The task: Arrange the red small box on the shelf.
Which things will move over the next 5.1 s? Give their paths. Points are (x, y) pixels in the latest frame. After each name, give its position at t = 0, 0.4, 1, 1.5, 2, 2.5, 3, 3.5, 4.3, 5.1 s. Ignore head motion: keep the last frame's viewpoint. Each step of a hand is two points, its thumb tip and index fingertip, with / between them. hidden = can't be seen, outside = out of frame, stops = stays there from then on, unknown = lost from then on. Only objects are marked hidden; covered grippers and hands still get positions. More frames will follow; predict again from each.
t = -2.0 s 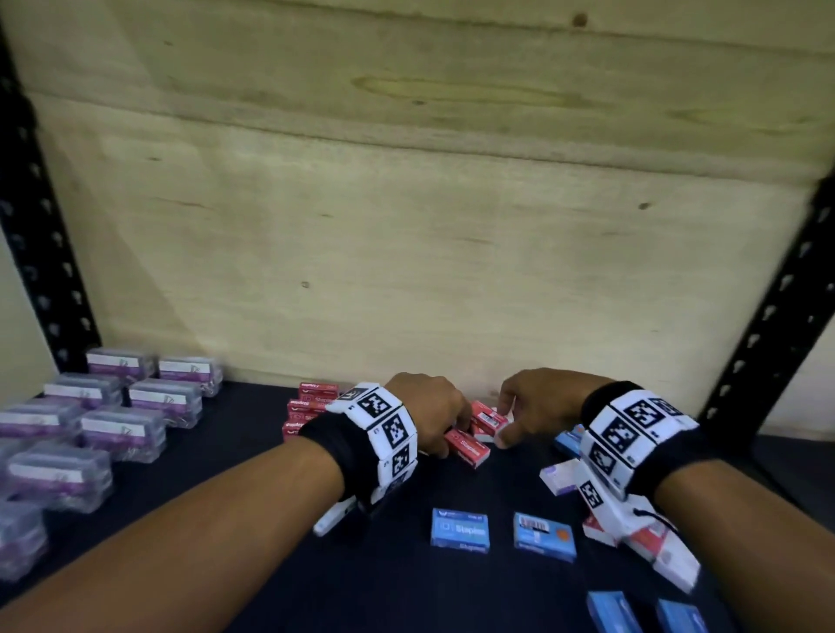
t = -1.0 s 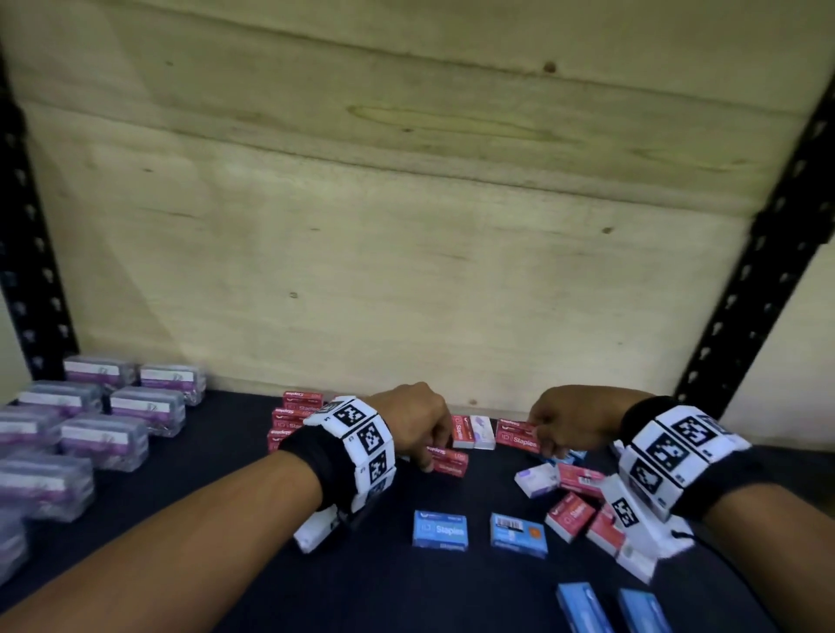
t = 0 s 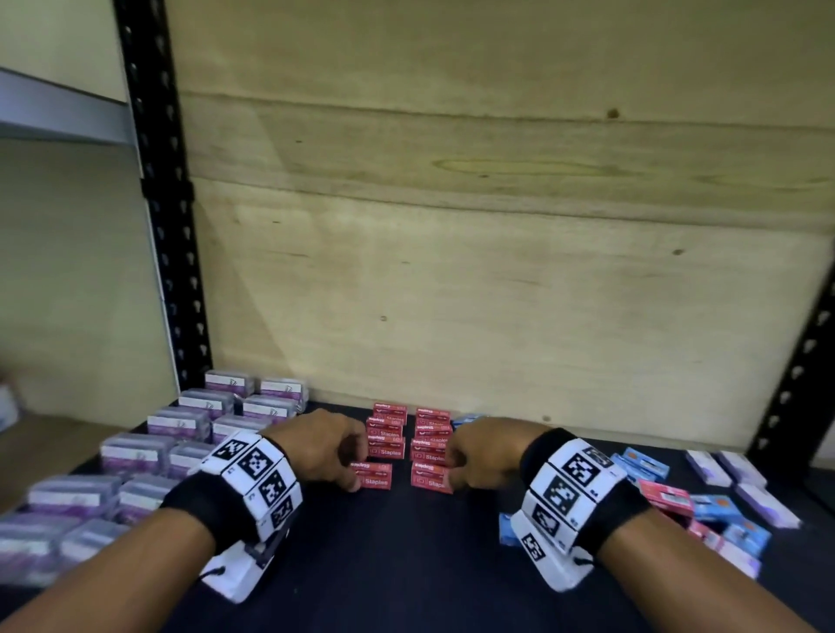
small red staples box: (540, 442) (540, 442) (540, 442) (540, 442) (540, 442) (540, 442) (544, 443) (544, 444) (392, 471) (372, 502)
small red staples box: (665, 496) (665, 496) (665, 496) (665, 496) (665, 496) (665, 496) (659, 496) (668, 482) (470, 475) (442, 506)
left hand: (362, 489)/(364, 464) (366, 475)/(367, 458) (369, 469)/(370, 452) (369, 468)/(370, 451) (364, 480)/(362, 439) (500, 418)/(499, 391) (548, 456)/(553, 425) (542, 461)/(549, 441) (390, 479)/(401, 462) (369, 517)/(370, 489)
right hand: (445, 480)/(459, 478) (454, 479)/(454, 482) (446, 475)/(448, 474) (446, 473)/(450, 470) (470, 474)/(462, 458) (652, 478)/(634, 459) (671, 515)/(675, 507) (668, 493)/(669, 472) (489, 476)/(479, 465) (452, 516)/(455, 494)

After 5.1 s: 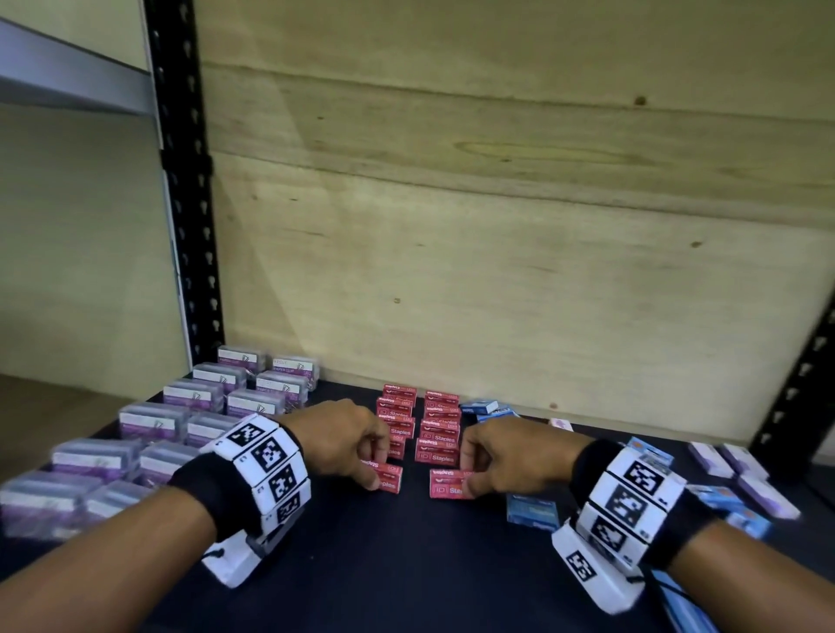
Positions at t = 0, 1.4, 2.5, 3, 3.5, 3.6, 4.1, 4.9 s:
small red staples box: (451, 484) (431, 477) stops
small red staples box: (665, 510) (665, 510) (665, 510) (665, 510) (665, 513) (665, 512) (635, 481) (422, 484)
small red staples box: (703, 527) (703, 527) (703, 527) (703, 527) (705, 530) (703, 528) (702, 514) (510, 486)
left hand: (381, 491)/(382, 466) (362, 458)/(364, 448) (396, 439)/(377, 411) (597, 485)/(579, 470) (675, 537)/(631, 496) (676, 538)/(628, 497) (628, 489)/(607, 463) (404, 488)/(414, 463)
right hand: (461, 494)/(464, 474) (449, 481)/(451, 473) (503, 492)/(487, 460) (723, 519)/(698, 492) (709, 553)/(705, 512) (704, 557)/(714, 522) (706, 542)/(695, 503) (506, 476)/(542, 488)

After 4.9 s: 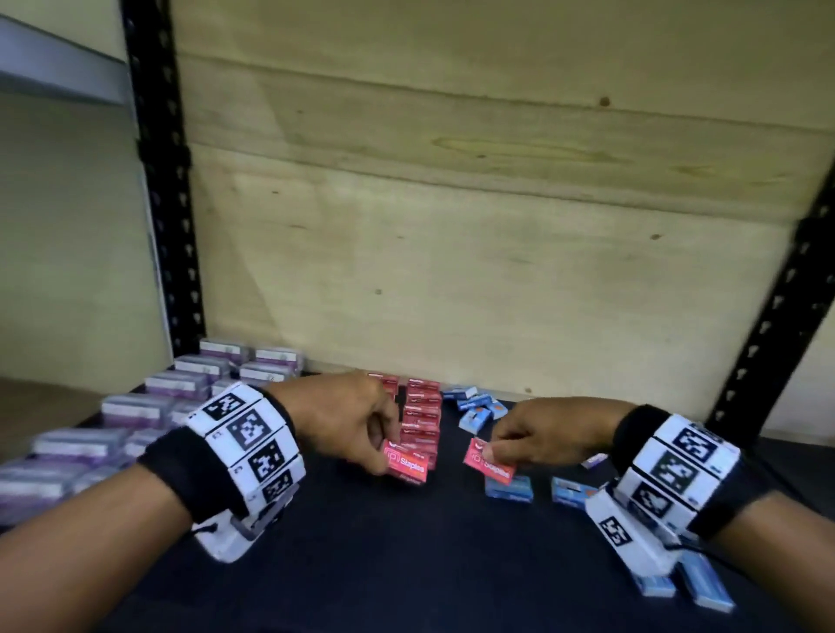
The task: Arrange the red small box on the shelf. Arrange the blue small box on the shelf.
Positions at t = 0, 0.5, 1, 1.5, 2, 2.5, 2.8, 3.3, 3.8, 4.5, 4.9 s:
small red staples box: (406, 462) (353, 490) (350, 504) (338, 475) (351, 472) stops
small red staples box: (488, 461) (440, 492) (435, 491) (422, 486) (411, 479) stops
small white and purple box: (539, 412) (539, 412) (539, 412) (539, 412) (539, 412) (539, 412) (539, 412) (539, 412) (543, 415) (629, 447) (777, 552)
small white and purple box: (592, 454) (592, 454) (592, 454) (592, 454) (592, 454) (592, 454) (592, 454) (592, 454) (592, 452) (704, 452) (811, 543)
left hand: (389, 465)/(398, 443) (331, 505)/(351, 472) (337, 512)/(342, 490) (327, 480)/(325, 465) (342, 473)/(338, 457) (349, 456)/(343, 428) (429, 409)/(421, 394) (542, 415)/(533, 404) (544, 430)/(521, 400) (636, 467)/(594, 425) (783, 580)/(721, 518)
right hand: (485, 451)/(518, 461) (443, 492)/(453, 489) (448, 494)/(450, 482) (441, 482)/(444, 486) (428, 470)/(434, 474) (452, 475)/(452, 467) (534, 434)/(532, 428) (667, 447)/(656, 436) (613, 461)/(584, 436) (725, 477)/(720, 442) outside/(823, 532)

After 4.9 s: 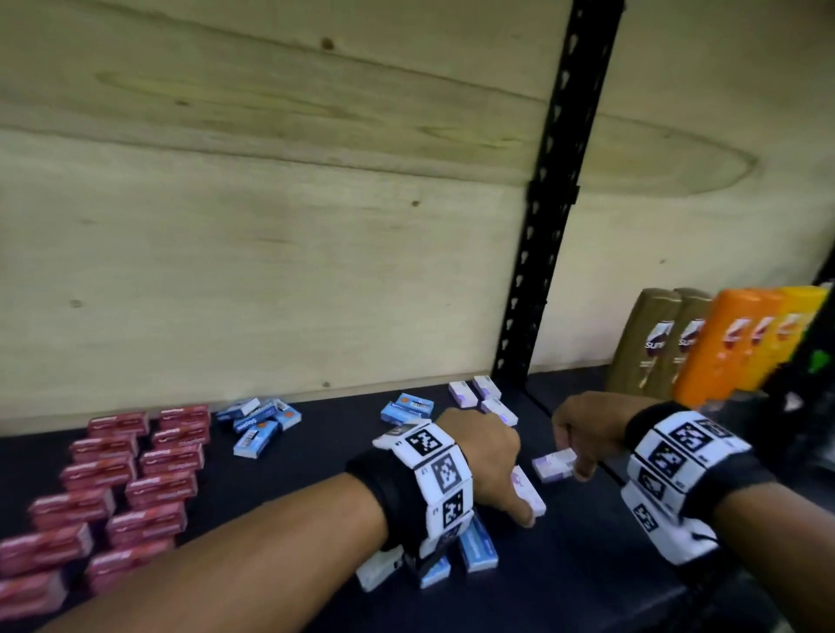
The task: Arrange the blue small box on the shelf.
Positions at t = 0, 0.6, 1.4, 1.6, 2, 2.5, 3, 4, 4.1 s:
small blue staples box: (237, 410) (237, 410) (237, 410) (237, 410) (246, 408) (262, 399) (317, 390) (309, 397) (305, 397)
small blue staples box: (256, 416) (256, 416) (256, 416) (256, 416) (261, 413) (292, 394) (352, 399) (355, 397) (347, 396)
left hand: (532, 516)/(486, 475) (549, 531)/(489, 488) (237, 395)/(248, 375) (221, 405)/(240, 381) (227, 423)/(251, 395) (257, 396)/(242, 392) (321, 374)/(319, 377) (301, 398)/(295, 391) (296, 398)/(292, 391)
right hand: (581, 477)/(564, 450) (586, 487)/(567, 459) (327, 413)/(329, 394) (293, 422)/(311, 403) (272, 422)/(277, 398) (301, 397)/(318, 398) (363, 389)/(373, 394) (366, 390)/(368, 387) (358, 390)/(359, 387)

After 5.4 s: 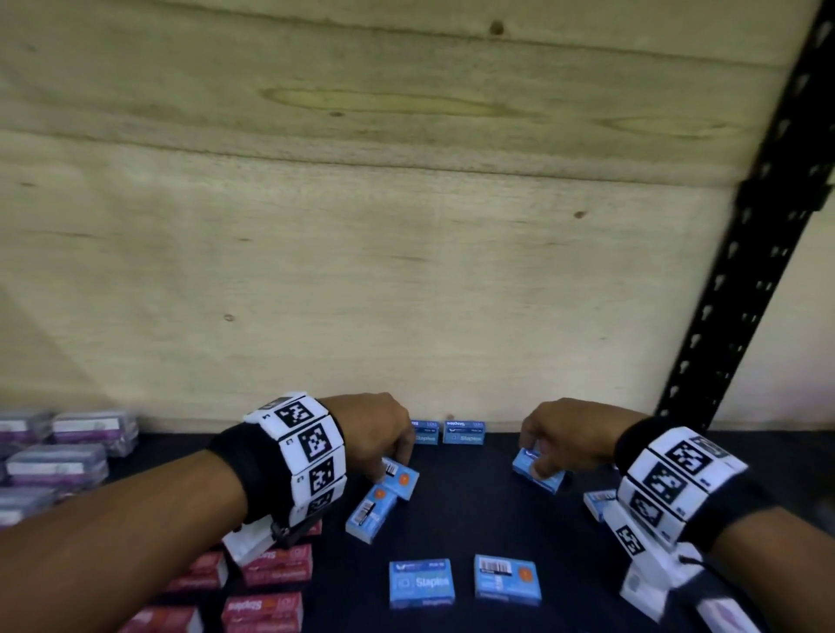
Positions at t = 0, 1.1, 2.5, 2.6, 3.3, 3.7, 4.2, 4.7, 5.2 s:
small blue staples box: (398, 478) (420, 476) (416, 459) (413, 458) (421, 458) (422, 466) stops
small blue staples box: (538, 470) (518, 475) (471, 458) stops
small blue staples box: (370, 513) (370, 513) (370, 513) (370, 513) (370, 513) (370, 513) (356, 553) (402, 521) (394, 514)
small blue staples box with orange sticker: (506, 578) (506, 578) (506, 578) (506, 578) (506, 578) (506, 578) (504, 569) (495, 515) (504, 498)
left hand: (385, 474)/(405, 461) (407, 482)/(419, 455) (408, 450)/(407, 439) (405, 449)/(398, 432) (410, 446)/(399, 437) (414, 461)/(395, 435) (394, 526)/(357, 498) (384, 521)/(397, 498) (388, 496)/(405, 479)
right hand: (528, 470)/(520, 445) (525, 484)/(522, 465) (484, 457)/(483, 441) (483, 457)/(483, 440) (483, 459)/(483, 441) (492, 461)/(492, 431) (518, 575)/(510, 525) (517, 546)/(515, 529) (515, 496)/(516, 502)

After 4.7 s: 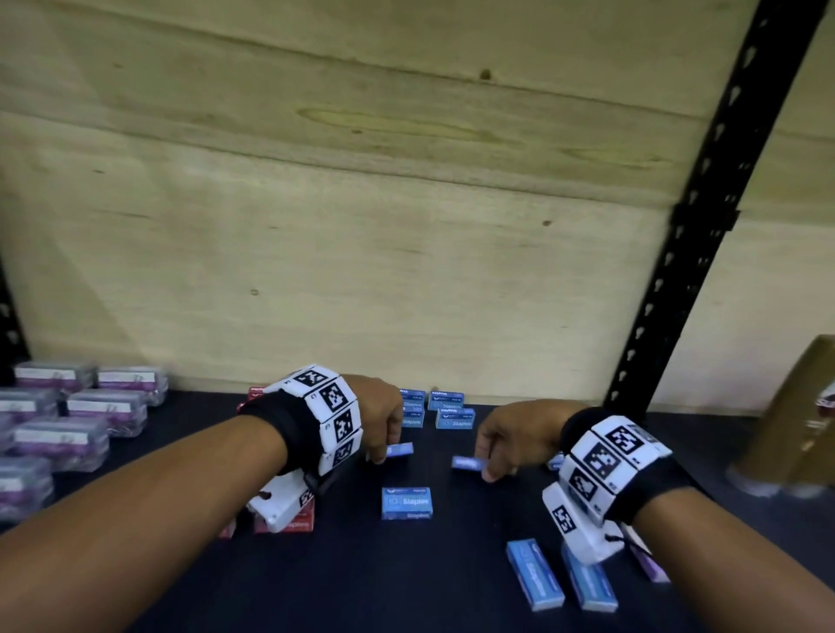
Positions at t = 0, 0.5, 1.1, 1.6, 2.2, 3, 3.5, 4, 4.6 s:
small blue staples box: (395, 450) (388, 448) (400, 442) (396, 446) (407, 449) (413, 442) (418, 437) stops
small blue staples box with orange sticker: (468, 463) (476, 451) (474, 443) (472, 455) (466, 453) (456, 437) (458, 438) (465, 442) (465, 442)
left hand: (379, 458)/(389, 445) (383, 441)/(396, 431) (394, 431)/(426, 430) (371, 442)/(372, 429) (389, 435)/(393, 427) unknown
right hand: (484, 480)/(483, 471) (484, 446)/(486, 452) (473, 442)/(475, 432) (461, 463)/(463, 445) (478, 457)/(476, 446) (466, 437)/(466, 428) (470, 439)/(470, 432) (480, 470)/(489, 437) (513, 586)/(543, 554)

